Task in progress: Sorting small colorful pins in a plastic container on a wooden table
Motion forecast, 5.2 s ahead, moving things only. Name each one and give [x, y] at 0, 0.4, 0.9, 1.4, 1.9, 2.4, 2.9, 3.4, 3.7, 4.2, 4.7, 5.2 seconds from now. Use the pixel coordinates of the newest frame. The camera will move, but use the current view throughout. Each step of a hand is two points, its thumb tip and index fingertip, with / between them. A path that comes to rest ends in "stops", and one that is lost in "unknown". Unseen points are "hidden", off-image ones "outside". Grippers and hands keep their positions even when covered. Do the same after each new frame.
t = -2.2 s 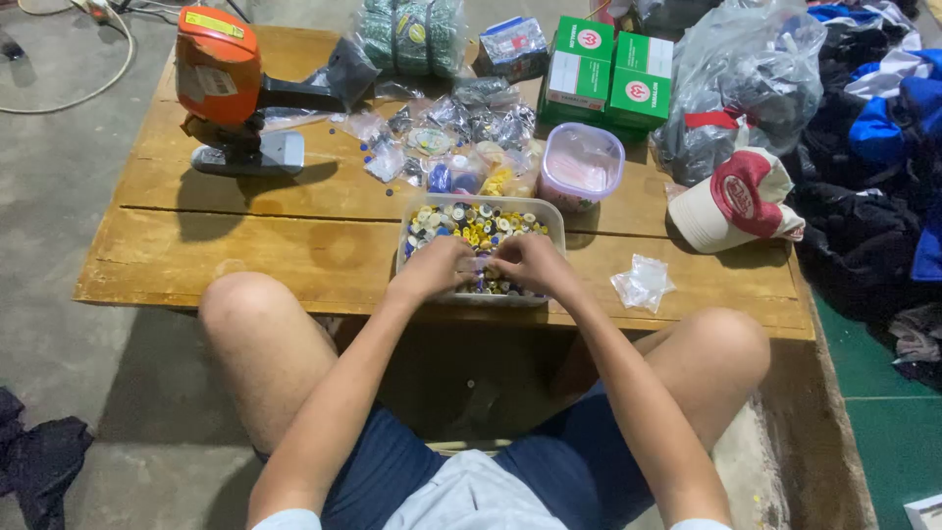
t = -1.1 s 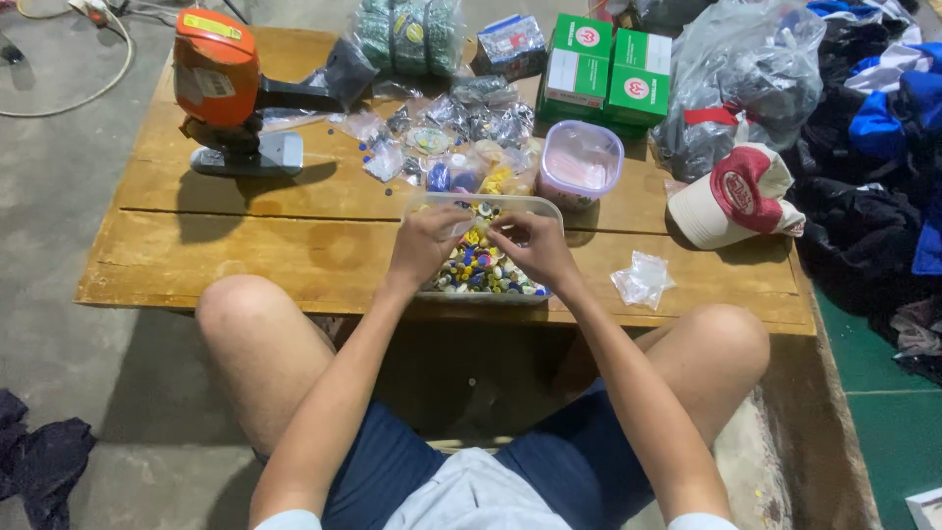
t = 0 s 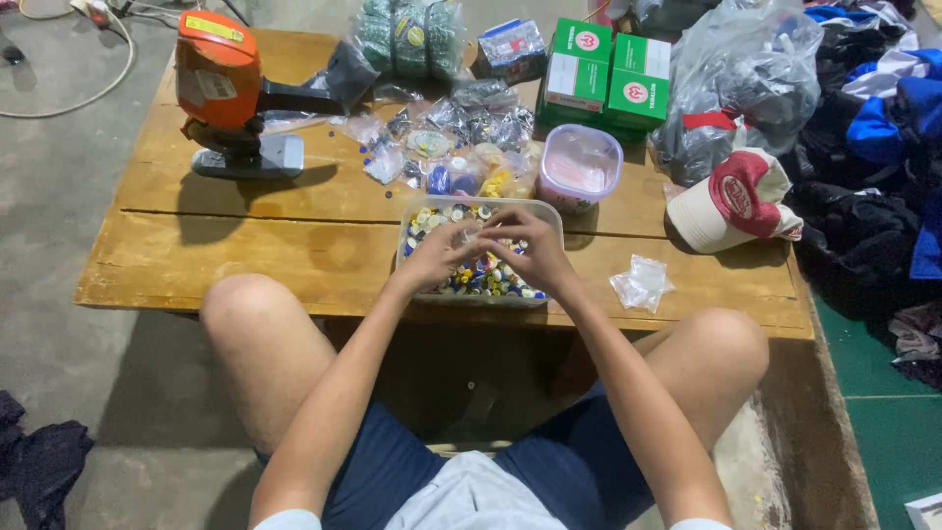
small clear bag of cream buttons: [469, 236] [460, 228] [475, 244] [477, 254] [470, 253] [469, 246] [457, 228] [455, 239] [460, 239] [447, 224] stops
left hand: [493, 241]/[490, 249] [484, 221]/[476, 238] [498, 250]/[483, 240] [492, 268]/[490, 241] [483, 268]/[484, 234] [487, 265]/[487, 223] [478, 236]/[468, 225] [471, 252]/[461, 224] [475, 250]/[464, 226] [459, 232]/[449, 234] [468, 224]/[466, 225] [467, 230]/[457, 226]
right hand: [480, 244]/[478, 234] [497, 246]/[502, 243] [502, 272]/[498, 267] [514, 281]/[515, 279] [509, 269]/[512, 266] [486, 243]/[489, 239] [502, 264]/[499, 258] [516, 253]/[521, 242] [492, 256]/[490, 245] [511, 246]/[509, 227] [497, 244]/[489, 234] [478, 267]/[476, 253]

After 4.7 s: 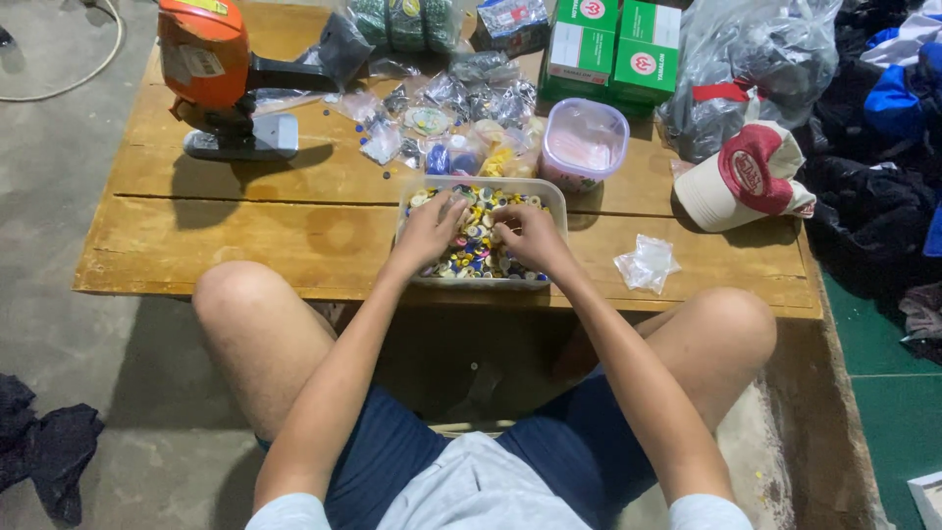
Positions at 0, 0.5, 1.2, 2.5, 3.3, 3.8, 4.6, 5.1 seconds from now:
small clear bag of cream buttons: [453, 206] [451, 203] [460, 213] [444, 202] [443, 193] [455, 228] [464, 226] [452, 221]
left hand: [468, 203]/[465, 204] [466, 210]/[456, 205] [474, 227]/[470, 199] [457, 207]/[451, 203] [453, 183]/[470, 183] [467, 249]/[462, 231] [471, 237]/[473, 230] [461, 237]/[459, 224]
right hand: [498, 224]/[489, 214] [479, 248]/[476, 234] [489, 213]/[495, 208] [485, 234]/[488, 228] [512, 227]/[509, 215] [482, 252]/[483, 234] [483, 241]/[476, 226] [491, 221]/[490, 205]

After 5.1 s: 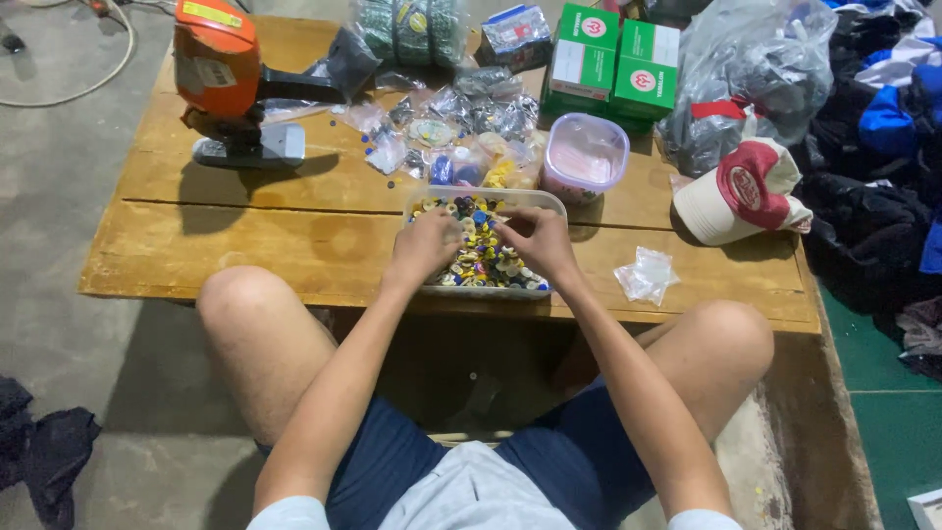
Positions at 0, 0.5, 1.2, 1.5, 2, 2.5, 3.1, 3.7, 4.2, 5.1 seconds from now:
left hand: [463, 247]/[462, 234] [475, 230]/[473, 224] [476, 216]/[477, 208] [474, 228]/[472, 212] [476, 257]/[480, 227] [470, 255]/[484, 226] [476, 252]/[492, 229] [489, 248]/[491, 225] [470, 230]/[466, 225] [467, 221]/[472, 227]
right hand: [493, 231]/[493, 215] [486, 229]/[489, 210] [489, 219]/[490, 207] [492, 216]/[494, 205] [483, 234]/[473, 218] [480, 233]/[481, 222] [487, 230]/[485, 218] [485, 231]/[489, 227] [497, 254]/[492, 246] [496, 255]/[500, 242]

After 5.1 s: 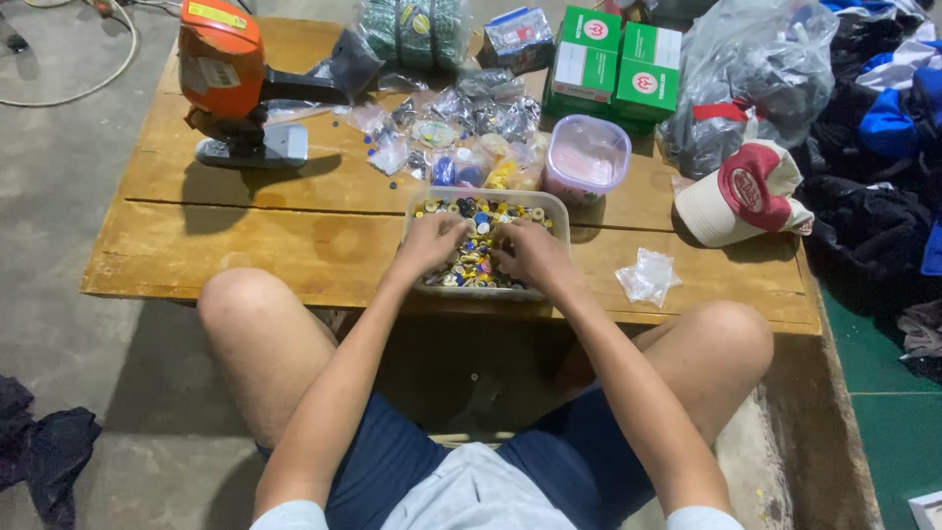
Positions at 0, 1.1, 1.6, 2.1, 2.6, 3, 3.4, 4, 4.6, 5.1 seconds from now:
small clear bag of cream buttons: [461, 233] [466, 146] [473, 165] stops
small clear zip bag: hidden hidden hidden [577, 164] [575, 163] [488, 211] [491, 214] [491, 216] [491, 215] [484, 212]
left hand: [469, 224]/[473, 229] [467, 216]/[465, 215] [478, 242]/[475, 234] [484, 237]/[483, 229] [485, 235]/[485, 226] [486, 218]/[480, 199] [479, 221]/[461, 212] [469, 201]/[465, 193] [468, 204]/[468, 201] [458, 192]/[461, 196]
right hand: [497, 257]/[501, 244] [480, 142]/[479, 149] [565, 152]/[578, 138] [565, 168]/[573, 172] [580, 146]/[581, 140] [502, 203]/[506, 197] [505, 215]/[512, 211] [516, 213]/[521, 210] [517, 210]/[519, 209] [509, 210]/[510, 207]

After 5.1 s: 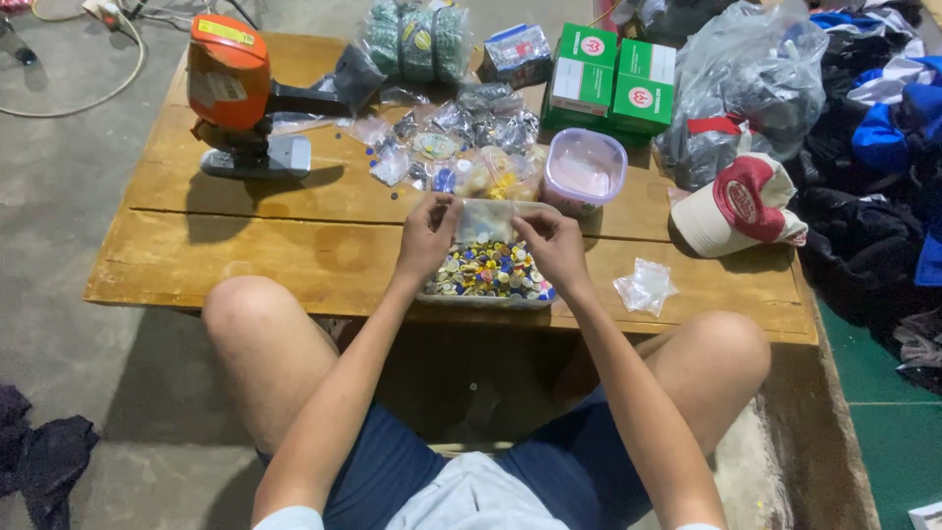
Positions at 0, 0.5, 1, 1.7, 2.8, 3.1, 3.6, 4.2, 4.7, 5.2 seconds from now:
small clear zip bag: [484, 222] [469, 262] [473, 256] [467, 269] [471, 244] [457, 243] [463, 243] [477, 257] [454, 228] [459, 239]
left hand: [459, 203]/[462, 207] [490, 224]/[495, 241] [492, 240]/[499, 249] [482, 246]/[490, 252] [489, 255]/[486, 245] [475, 252]/[456, 248] [480, 253]/[469, 243] [485, 269]/[492, 241] [468, 236]/[463, 210] [475, 249]/[468, 237]
right hand: [508, 220]/[509, 218] [497, 245]/[491, 238] [491, 262]/[483, 242] [485, 274]/[477, 263] [498, 242]/[490, 229] [514, 265]/[517, 250] [501, 261]/[500, 249] [520, 269]/[514, 262] [512, 271]/[514, 261] [514, 293]/[515, 280]

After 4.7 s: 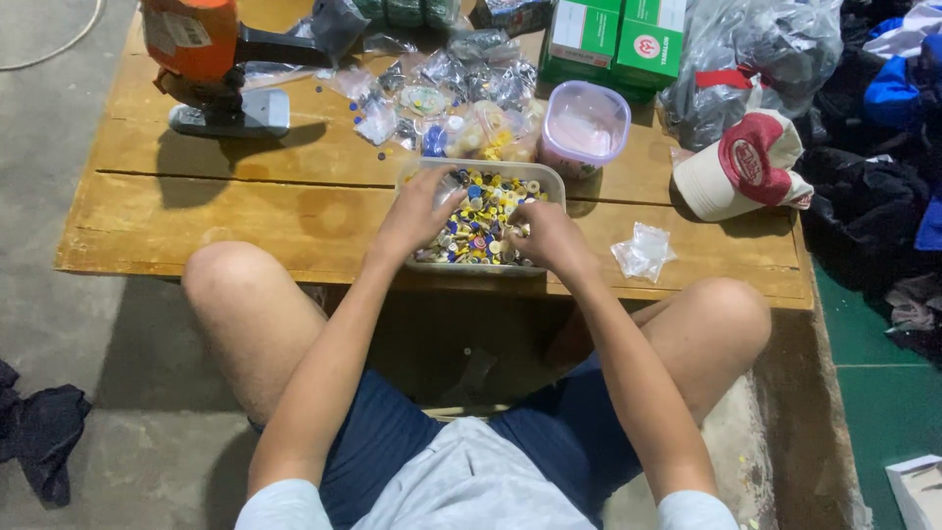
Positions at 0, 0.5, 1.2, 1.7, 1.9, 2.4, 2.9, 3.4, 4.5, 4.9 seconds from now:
small clear zip bag: [447, 190] [452, 201] [456, 199] [462, 210] [462, 212] [468, 218] [472, 214] [473, 215] [466, 204] [462, 202]
left hand: [462, 198]/[457, 170] [470, 212]/[462, 200] [469, 198]/[462, 198] [477, 232]/[470, 190] [477, 237]/[474, 195] [478, 240]/[478, 201] [485, 234]/[485, 194] [490, 237]/[487, 196] [482, 218]/[473, 190] [480, 218]/[468, 190]
right hand: [508, 236]/[510, 224] [510, 259]/[511, 245] [518, 235]/[514, 232] [505, 237]/[504, 232] [507, 236]/[502, 231] [501, 213]/[499, 206] [494, 218]/[492, 209] [493, 212]/[488, 191] [512, 218]/[511, 211] [526, 202]/[520, 195]

